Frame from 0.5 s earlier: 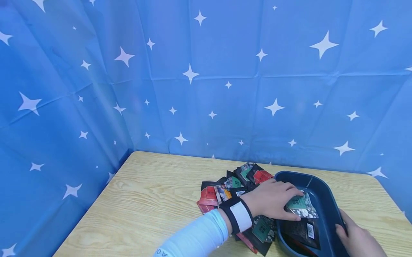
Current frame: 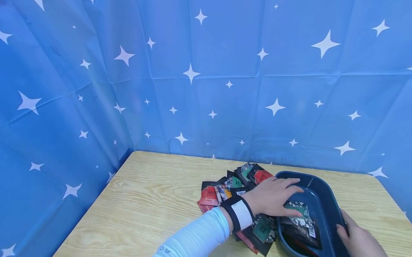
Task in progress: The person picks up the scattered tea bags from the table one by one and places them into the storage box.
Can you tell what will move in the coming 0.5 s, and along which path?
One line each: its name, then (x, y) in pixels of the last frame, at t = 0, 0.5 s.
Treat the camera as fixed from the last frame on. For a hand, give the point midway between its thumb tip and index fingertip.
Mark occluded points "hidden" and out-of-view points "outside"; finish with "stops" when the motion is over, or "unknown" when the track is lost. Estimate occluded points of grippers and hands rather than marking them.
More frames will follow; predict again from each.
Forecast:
left hand: (301, 202) (274, 175)

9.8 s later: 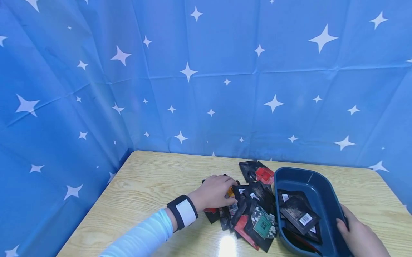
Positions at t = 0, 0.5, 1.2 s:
black tea bag with orange label: (230, 192) (230, 192) (221, 183)
left hand: (236, 192) (234, 192) (220, 181)

